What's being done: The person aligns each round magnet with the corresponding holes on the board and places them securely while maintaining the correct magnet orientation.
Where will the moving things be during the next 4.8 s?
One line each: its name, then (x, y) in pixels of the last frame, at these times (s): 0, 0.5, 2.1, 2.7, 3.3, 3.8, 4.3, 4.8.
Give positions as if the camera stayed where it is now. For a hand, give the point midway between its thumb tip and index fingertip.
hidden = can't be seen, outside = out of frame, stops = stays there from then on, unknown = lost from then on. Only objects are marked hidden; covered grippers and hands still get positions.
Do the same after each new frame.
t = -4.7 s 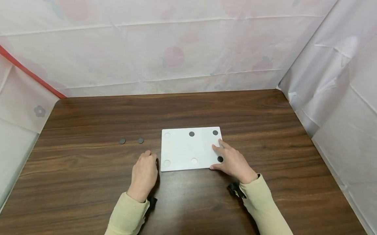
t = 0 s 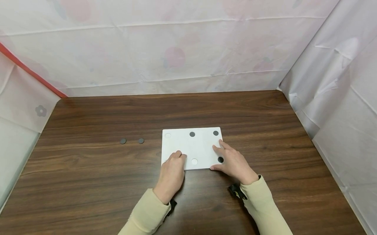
left hand: (177, 162) (182, 162) (188, 164) (189, 166) (189, 170) (189, 170) (188, 166) (182, 158)

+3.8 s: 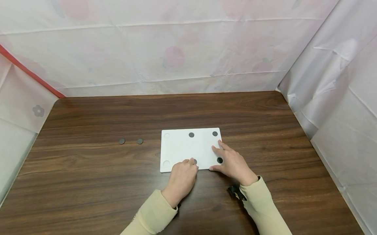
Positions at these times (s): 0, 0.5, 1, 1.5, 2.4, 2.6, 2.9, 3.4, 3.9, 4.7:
left hand: (189, 170) (187, 166) (181, 158) (176, 154) (160, 149) (157, 148) (152, 148) (148, 148) (143, 148) (142, 153)

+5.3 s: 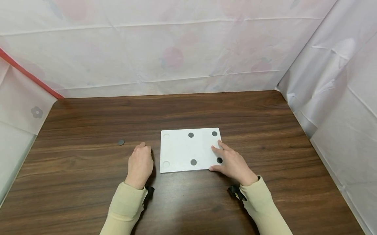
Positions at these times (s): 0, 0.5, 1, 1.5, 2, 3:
left hand: (142, 155) (141, 153) (141, 152) (145, 152) (150, 151) (159, 160)

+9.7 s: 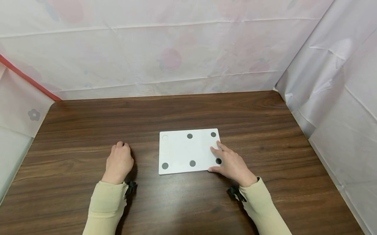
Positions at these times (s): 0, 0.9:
left hand: (120, 152) (129, 154)

